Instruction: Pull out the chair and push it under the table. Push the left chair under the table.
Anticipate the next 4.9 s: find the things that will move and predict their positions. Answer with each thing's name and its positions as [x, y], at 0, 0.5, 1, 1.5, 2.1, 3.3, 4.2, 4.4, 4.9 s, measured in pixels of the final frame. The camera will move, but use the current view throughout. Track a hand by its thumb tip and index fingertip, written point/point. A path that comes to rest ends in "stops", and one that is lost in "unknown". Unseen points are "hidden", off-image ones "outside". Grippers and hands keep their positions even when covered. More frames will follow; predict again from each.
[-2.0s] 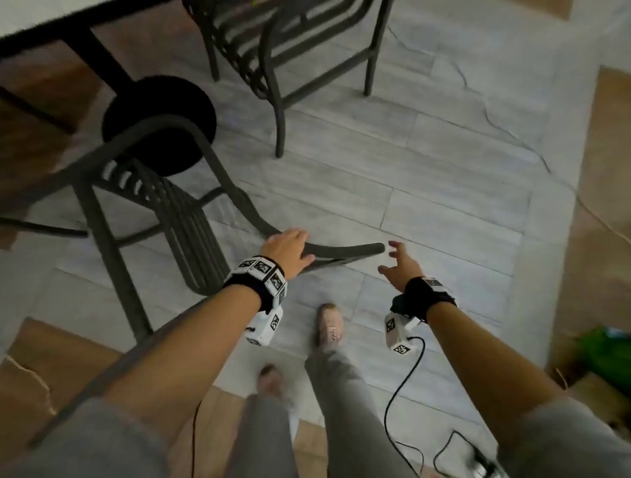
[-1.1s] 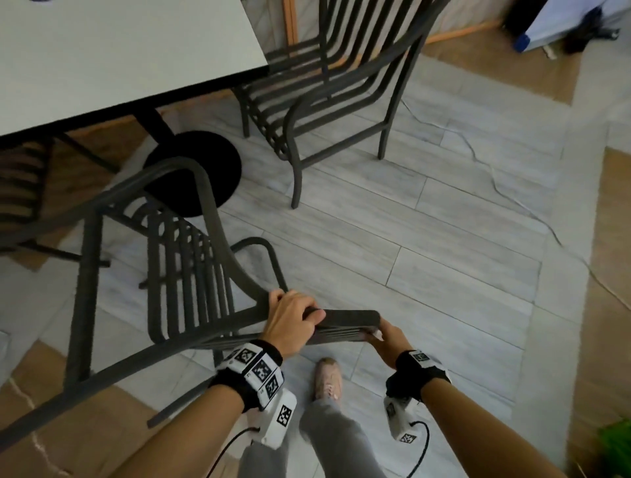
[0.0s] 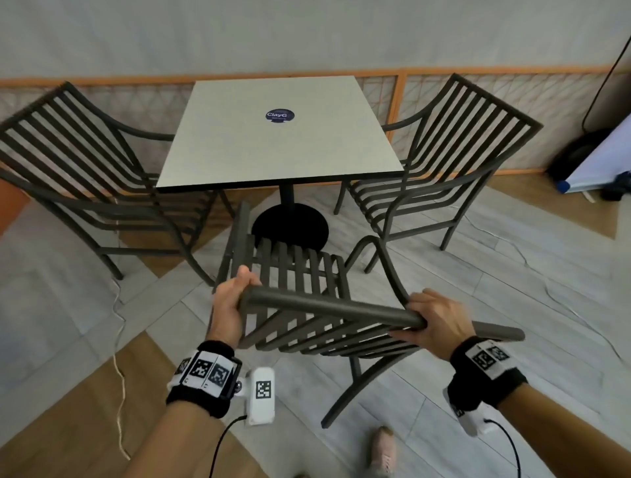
dark slatted metal armchair: [301, 310] [285, 332] [285, 313] [285, 310] [289, 267] stops
dark slatted metal armchair: [123, 192] [123, 192] [123, 192] [123, 192] [123, 192] [123, 192] [122, 197] [127, 199] [140, 196]
left hand: [249, 271]/[258, 297] [186, 376]/[197, 354] [174, 372]/[185, 359] [226, 394]/[218, 363] [209, 291]/[210, 299] [59, 217]/[62, 212] [67, 203]/[76, 191] [69, 207]/[76, 204] [100, 192]/[103, 193]
right hand: [391, 339]/[412, 330] [320, 402]/[323, 395] [306, 353]/[306, 351] [358, 345]/[362, 338] [355, 280]/[359, 285] [100, 195]/[99, 186] [115, 210]/[119, 203] [122, 213]/[125, 209] [153, 197]/[150, 194]

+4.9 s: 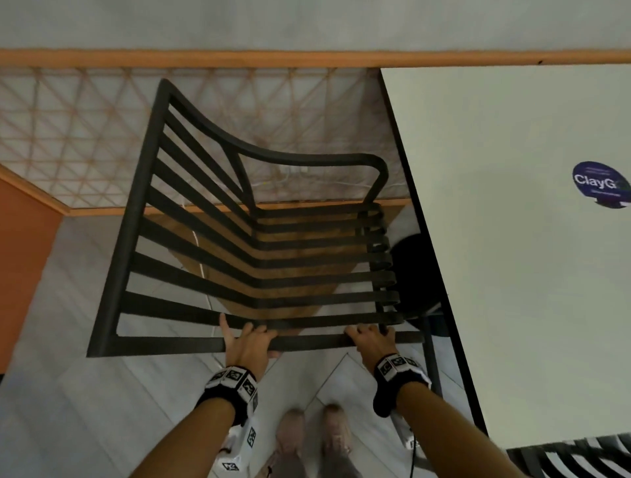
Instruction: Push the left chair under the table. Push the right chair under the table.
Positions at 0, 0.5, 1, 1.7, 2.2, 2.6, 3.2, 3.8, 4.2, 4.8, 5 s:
dark slatted metal armchair: [261, 261] [270, 268] [273, 260] [276, 243] stops
left hand: [277, 347]/[276, 340] [289, 365]/[293, 345] [296, 355]/[294, 341] [464, 404]/[462, 389] outside outside outside outside outside outside outside
right hand: [366, 346]/[348, 329] [379, 364]/[358, 342] [383, 358]/[362, 337] [515, 436]/[497, 421] outside outside outside outside outside outside outside

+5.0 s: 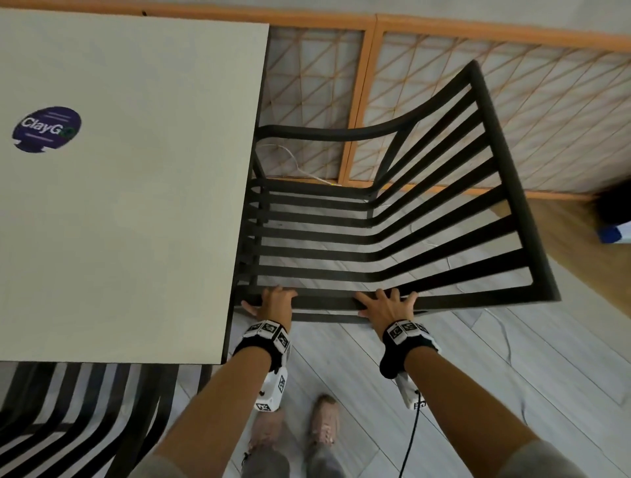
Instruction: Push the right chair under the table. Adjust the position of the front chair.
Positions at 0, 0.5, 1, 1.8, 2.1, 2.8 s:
dark slatted metal armchair: [79, 419] [79, 419] [79, 419] [16, 442] [25, 444] [30, 429]
dark slatted metal armchair: [375, 235] [372, 237] [360, 243] stops
left hand: [288, 307]/[295, 297] [299, 334]/[303, 307] [250, 477]/[251, 422] outside outside outside
right hand: [361, 312]/[358, 291] [359, 315]/[355, 295] [297, 373]/[289, 354] outside outside outside

